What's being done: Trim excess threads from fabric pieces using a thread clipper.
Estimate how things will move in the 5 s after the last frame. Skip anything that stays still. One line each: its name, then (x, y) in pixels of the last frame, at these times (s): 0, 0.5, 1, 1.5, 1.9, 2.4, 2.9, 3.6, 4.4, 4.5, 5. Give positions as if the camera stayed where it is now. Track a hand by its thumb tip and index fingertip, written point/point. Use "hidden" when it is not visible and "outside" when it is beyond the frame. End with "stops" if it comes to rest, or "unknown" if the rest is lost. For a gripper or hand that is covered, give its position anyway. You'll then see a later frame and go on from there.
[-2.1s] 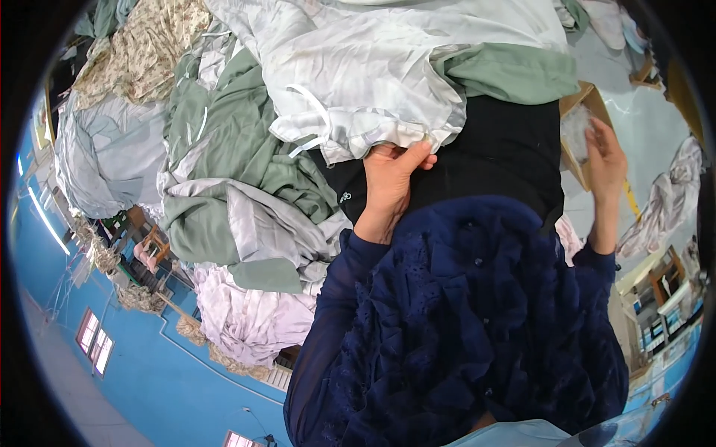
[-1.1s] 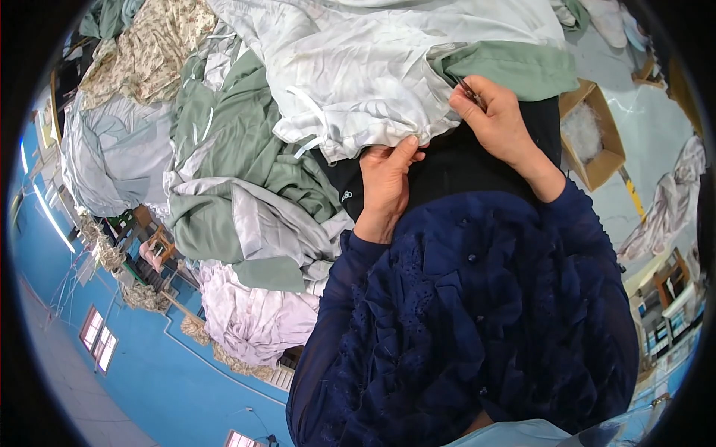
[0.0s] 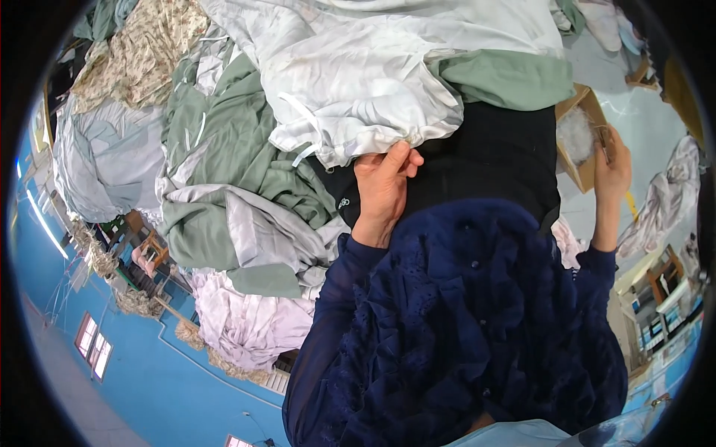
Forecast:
white patterned fabric cover with green backing: (389, 63) (390, 58) (380, 58) (373, 59) (376, 62) (376, 62) (374, 67) (374, 66) (376, 64) stops
small black thread clipper: (605, 150) (459, 125) (476, 134) (481, 121) (489, 120) (492, 118) (490, 131) (421, 146) (423, 142) (430, 131) (445, 132)
left hand: (404, 142)/(404, 134) (395, 140)/(392, 131) (365, 139)/(363, 135) (337, 144)/(340, 140) (366, 143)/(370, 138) (385, 146)/(382, 140) (402, 150)/(399, 142) (404, 152)/(406, 147) (407, 151)/(406, 145) (406, 150)/(405, 143) (395, 147)/(401, 141)
right hand: (603, 140)/(611, 126) (457, 132)/(449, 120) (482, 126)/(475, 117) (484, 116)/(479, 110) (485, 116)/(484, 111) (494, 122)/(491, 111) (478, 135)/(479, 116) (432, 150)/(422, 137) (435, 141)/(430, 131) (441, 133)/(436, 123) (451, 139)/(446, 125)

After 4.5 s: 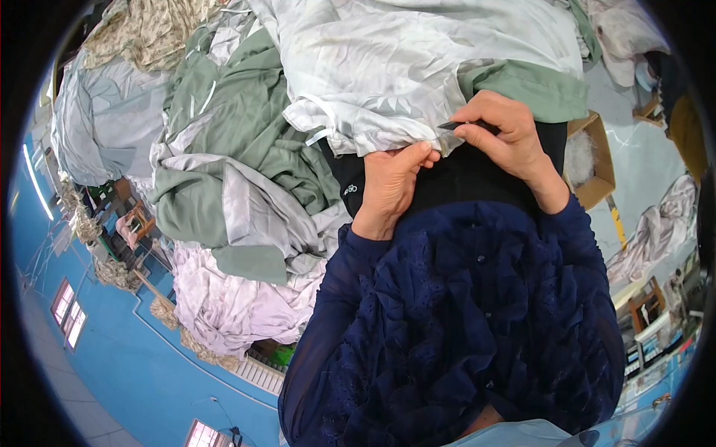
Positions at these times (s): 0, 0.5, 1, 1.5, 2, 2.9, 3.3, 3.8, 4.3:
right hand: (463, 130)/(461, 119) (470, 138)/(469, 123) (464, 143)/(460, 129) (467, 137)/(465, 125) (466, 146)/(463, 131) (467, 140)/(463, 129) (467, 136)/(464, 126) (448, 145)/(447, 129) (448, 154)/(443, 116)

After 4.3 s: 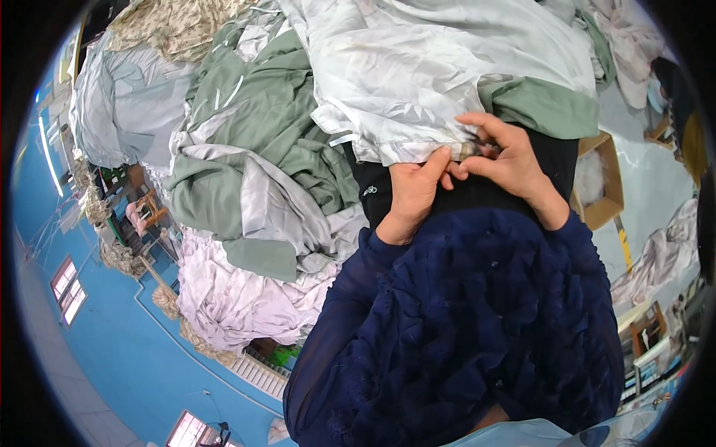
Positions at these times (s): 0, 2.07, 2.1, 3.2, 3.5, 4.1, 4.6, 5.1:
white patterned fabric cover with green backing: (436, 60) (403, 46) (403, 46) (411, 60) (413, 63) (425, 63) stops
small black thread clipper: (483, 142) (388, 157) (387, 158) (511, 50) (492, 72) (460, 110) (438, 136) (454, 127)
left hand: (448, 149)/(453, 148) (368, 167)/(362, 155) (369, 167)/(362, 155) (363, 158)/(354, 151) (363, 156)/(356, 149) (407, 158)/(404, 153) (415, 159)/(410, 150) (412, 156)/(406, 149)
right hand: (468, 162)/(466, 126) (388, 160)/(386, 151) (388, 162)/(386, 154) (507, 58)/(509, 71) (655, 137)/(653, 141) (645, 180)/(643, 174) (430, 149)/(427, 140) (445, 131)/(449, 130)

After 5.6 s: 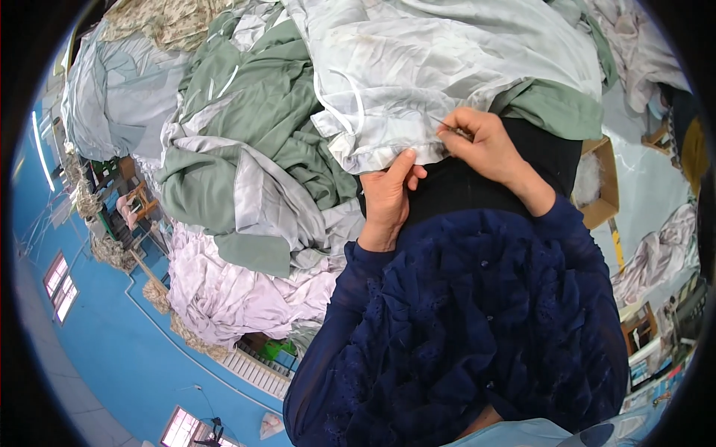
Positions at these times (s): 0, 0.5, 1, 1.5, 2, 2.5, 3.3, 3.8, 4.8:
small black thread clipper: (453, 130) (449, 129) (443, 118) (646, 177) (581, 161) (447, 148) (455, 141) (464, 143) (468, 134)
left hand: (412, 151)/(407, 142) (412, 150)/(407, 142) (408, 148)/(404, 139) (397, 147)/(400, 142) (417, 147)/(419, 136) (435, 157)/(438, 148) stops
right hand: (445, 134)/(443, 128) (441, 138)/(446, 134) (435, 132)/(440, 134) (630, 170)/(628, 169) (569, 153)/(569, 139) (450, 154)/(450, 143) (451, 147)/(449, 137) (457, 149)/(457, 140) (468, 142)/(473, 135)

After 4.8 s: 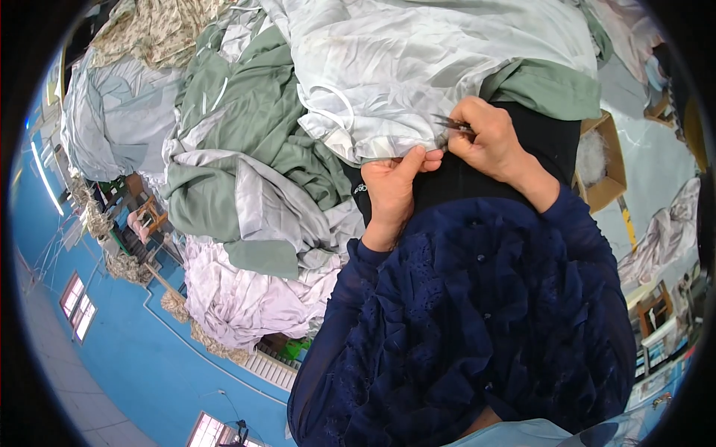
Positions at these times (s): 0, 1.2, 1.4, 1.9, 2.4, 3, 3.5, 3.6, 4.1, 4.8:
white patterned fabric cover with green backing: (421, 54) (395, 44) (379, 44) (366, 61) (398, 16) (391, 7) stops
small black thread clipper: (454, 124) (463, 138) (472, 127) (550, 107) (553, 45) (555, 41) (552, 41) (552, 41) (425, 65) (392, 61)
left hand: (420, 147)/(422, 141) (318, 143)/(329, 140) (291, 167)/(303, 162) (271, 217)/(271, 212) (281, 142)/(277, 132) (273, 113)/(275, 111) (268, 114)/(271, 114) (265, 115)/(271, 117) (272, 114)/(272, 119) (265, 118)/(265, 125)
right hand: (456, 132)/(460, 124) (466, 145)/(458, 136) (475, 127)/(468, 117) (543, 108)/(541, 97) (546, 55)/(546, 51) (542, 48)/(542, 47) (541, 51)/(542, 51) (540, 51)/(541, 51) (416, 70)/(417, 48) (382, 81)/(391, 69)

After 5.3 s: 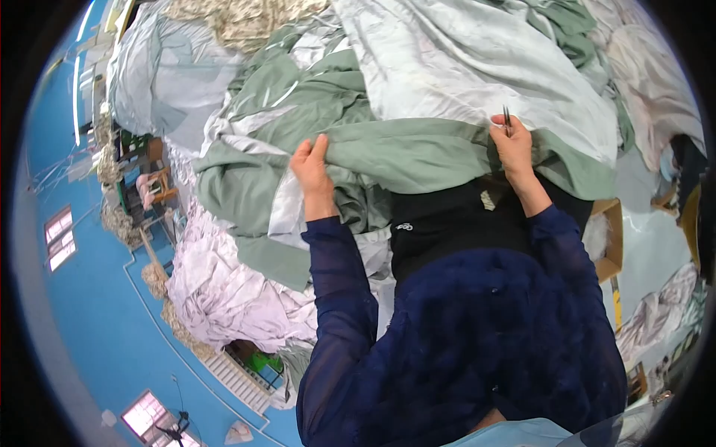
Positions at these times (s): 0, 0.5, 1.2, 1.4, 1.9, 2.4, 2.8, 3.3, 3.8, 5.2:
white patterned fabric cover with green backing: (472, 74) (490, 77) (490, 78) (493, 76) (501, 74) (495, 72) (495, 74) (498, 74) (497, 73) (537, 52)
small black thread clipper: (507, 121) (521, 121) (487, 128) (495, 123) (491, 127) (482, 132) (482, 131) (484, 131) (484, 129) (577, 157)
left hand: (325, 136)/(323, 143) (310, 142)/(307, 143) (337, 141)/(332, 136) (431, 129)/(429, 114) (465, 122)/(463, 126) (470, 125)/(471, 127) (470, 126)/(472, 131) (471, 127)/(474, 130) (470, 125)/(473, 129) (389, 153)/(380, 148)
right hand: (493, 127)/(494, 122) (507, 122)/(505, 118) (478, 131)/(479, 122) (481, 131)/(486, 129) (490, 133)/(493, 120) (484, 141)/(486, 128) (484, 140)/(486, 128) (485, 139)/(487, 127) (485, 139)/(487, 127) (560, 151)/(567, 157)

